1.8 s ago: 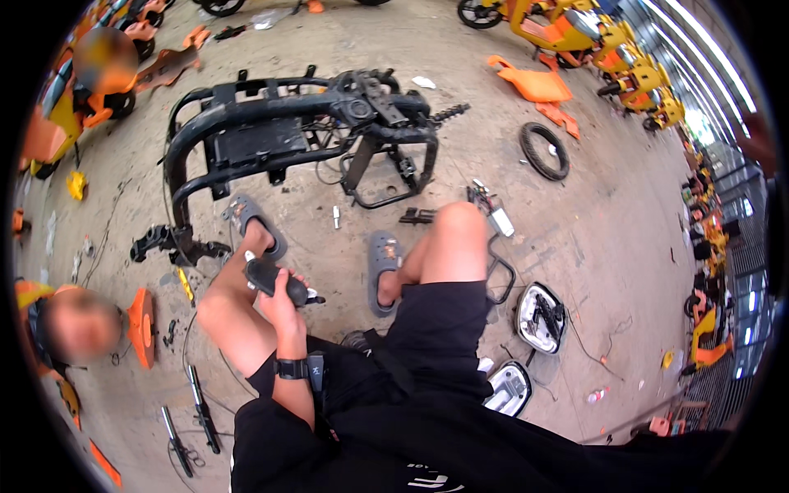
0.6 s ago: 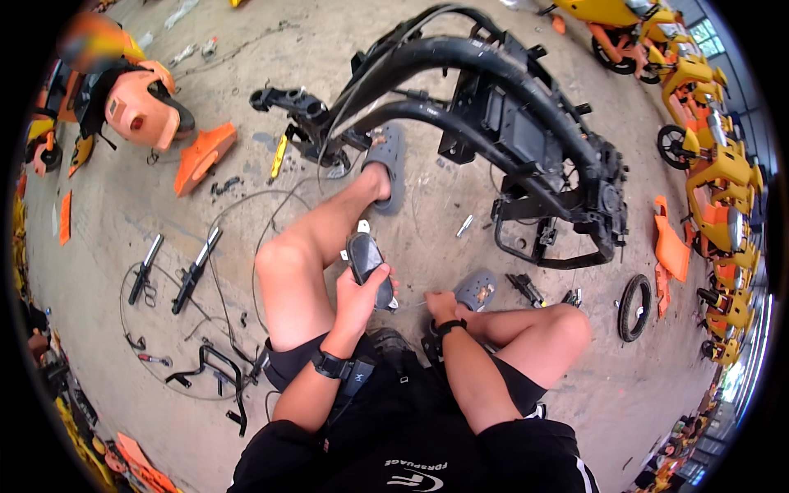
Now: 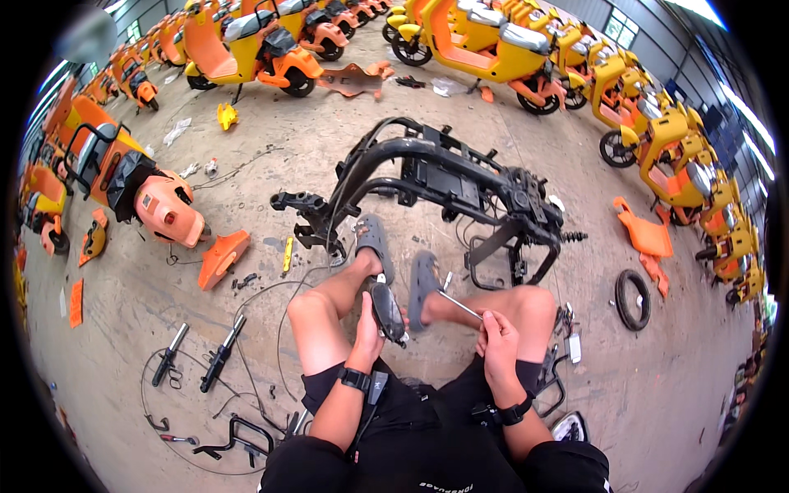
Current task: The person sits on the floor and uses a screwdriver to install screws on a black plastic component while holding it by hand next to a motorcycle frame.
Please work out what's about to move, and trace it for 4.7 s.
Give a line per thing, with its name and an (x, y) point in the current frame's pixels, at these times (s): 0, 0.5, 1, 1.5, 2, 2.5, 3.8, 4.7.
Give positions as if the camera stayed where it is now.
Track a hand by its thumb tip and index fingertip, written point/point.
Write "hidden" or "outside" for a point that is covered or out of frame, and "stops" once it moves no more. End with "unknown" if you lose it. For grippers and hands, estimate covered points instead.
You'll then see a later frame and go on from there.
black oval plastic component with white tabs: (387, 311) (398, 331) (400, 330) (405, 331) (399, 323) (402, 318) (416, 305) (414, 321)
red-handled screwdriver: (472, 312) (449, 329) (443, 327) (444, 330) (442, 322) (445, 313) (459, 319) (453, 325)
left hand: (364, 293)/(396, 298) (366, 306)/(409, 316) (373, 306)/(412, 316) (379, 308)/(413, 317) (378, 312)/(404, 313) (378, 310)/(406, 306) (423, 304)/(418, 304) (408, 305)/(418, 317)
right hand: (488, 313)/(477, 313) (472, 328)/(460, 334) (458, 331)/(448, 337) (459, 333)/(451, 340) (462, 320)/(451, 327) (462, 317)/(459, 314) (477, 316)/(467, 316) (467, 322)/(461, 323)

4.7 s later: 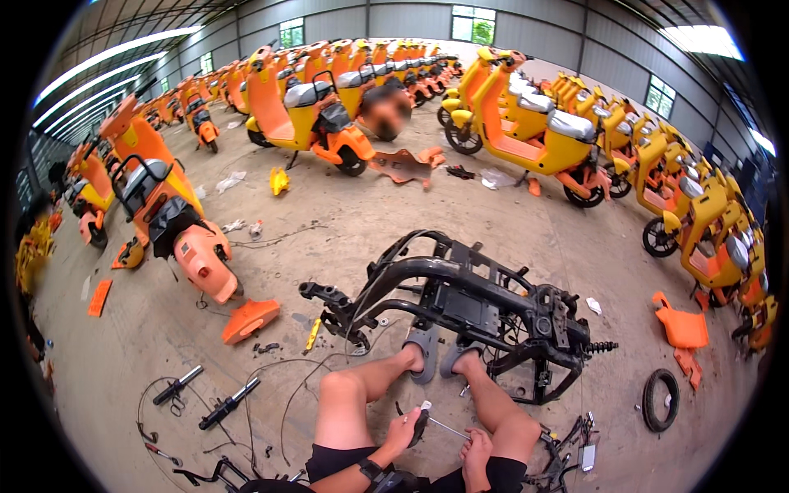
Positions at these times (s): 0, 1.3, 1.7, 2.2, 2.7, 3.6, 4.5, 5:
red-handled screwdriver: (459, 433) (442, 424) (439, 423) (441, 425) (440, 425) (439, 425) (454, 435) (447, 435)
left hand: (416, 410)/(425, 420) (418, 410)/(428, 422) (421, 407)/(429, 416) (421, 406)/(427, 413) (414, 405)/(419, 409) (409, 404)/(413, 403) (406, 409)/(422, 419) (405, 405)/(419, 411)
right hand: (474, 432)/(467, 432) (457, 424)/(450, 420) stops

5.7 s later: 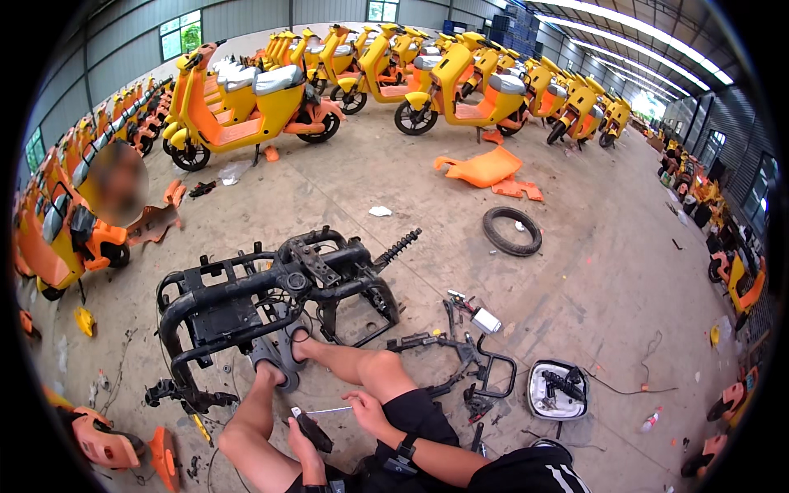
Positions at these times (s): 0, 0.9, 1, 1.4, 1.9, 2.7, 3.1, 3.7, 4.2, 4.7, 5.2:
red-handled screwdriver: (340, 409) (329, 410) (337, 409) (336, 410) (333, 406) (335, 406) (333, 404) (341, 404) (342, 411) (339, 429) (330, 429)
left hand: (287, 418)/(303, 414) (271, 397)/(287, 398) (276, 399)/(291, 398) (279, 408)/(296, 407) (276, 400)/(288, 390) (277, 404)/(293, 395) (277, 406)/(296, 403) (286, 413)/(303, 411) (292, 418)/(308, 414) (277, 438)/(304, 414) (280, 432)/(305, 417)
right hand: (349, 397)/(341, 396) (339, 399)/(333, 398) (345, 398)/(339, 397) (347, 399)/(340, 396) (342, 398)/(333, 401) (344, 381)/(336, 382) (344, 394)/(336, 394) (353, 402)/(347, 409) (351, 398)/(344, 398) (352, 427)/(343, 423) (352, 433)/(339, 432)

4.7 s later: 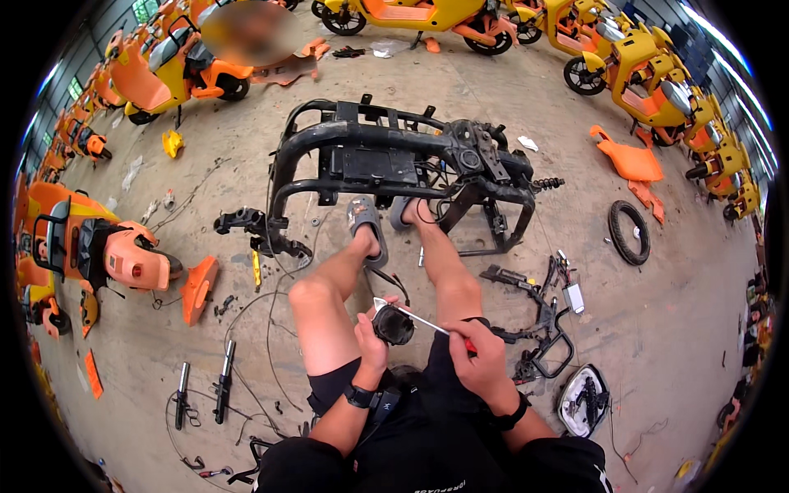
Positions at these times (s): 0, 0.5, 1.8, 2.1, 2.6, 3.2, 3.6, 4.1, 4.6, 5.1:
black oval plastic component with white tabs: (392, 324) (388, 322) (368, 323) (366, 323) (368, 323) stops
red-handled screwdriver: (440, 329) (429, 325) (407, 316) (408, 315) (407, 314) (407, 311) (413, 312) (411, 316) (412, 311) (409, 306)
left hand: (355, 311)/(395, 297) (363, 305)/(393, 300) (334, 315)/(370, 302) (334, 313)/(367, 301) (336, 312)/(367, 301) (338, 313)/(368, 300) (339, 315)/(369, 303) (335, 315)/(364, 303) (336, 315)/(362, 301) (347, 311)/(372, 301)
right hand: (454, 332)/(449, 324) (448, 338)/(438, 332) (427, 322)/(438, 286) (429, 313)/(431, 289) (427, 313)/(432, 286) (431, 312)/(435, 284) (435, 309)/(439, 281) (428, 317)/(435, 290) (429, 309)/(436, 286) (433, 302)/(433, 274)

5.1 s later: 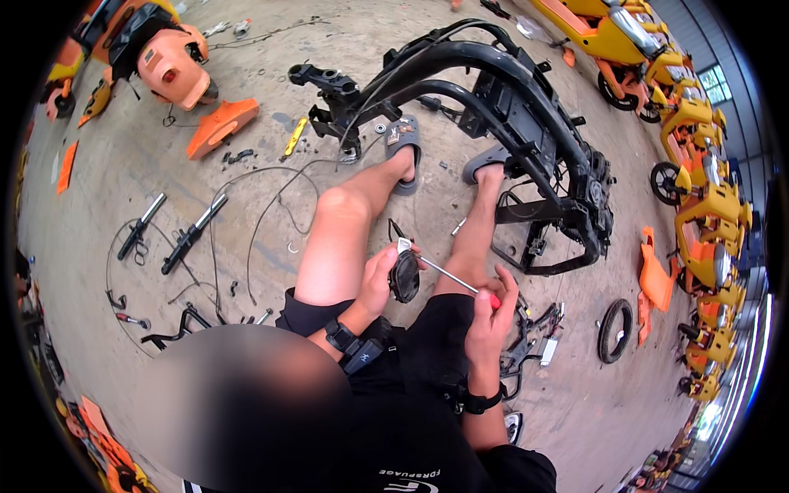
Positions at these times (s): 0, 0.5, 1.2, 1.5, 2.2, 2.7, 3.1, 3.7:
black oval plastic component with white tabs: (404, 275) (402, 272) (404, 274) (403, 275) (393, 260) (372, 245) (380, 251) (383, 255)
red-handled screwdriver: (457, 281) (460, 277) (459, 280) (462, 282) (459, 261) (422, 269) hidden hidden
left hand: (390, 246)/(416, 250) (388, 243)/(416, 245) (388, 245)/(415, 250) (388, 244)/(416, 251) (369, 228)/(400, 234) (339, 217)/(375, 218) (344, 221)/(380, 225) (348, 224)/(385, 229)
right hand: (483, 293)/(499, 267) (487, 279)/(495, 259) (487, 291)/(487, 270) (486, 292)/(488, 271) (477, 263)/(476, 251) (437, 260)/(433, 265) (435, 283)/(429, 288) (433, 287)/(435, 285)

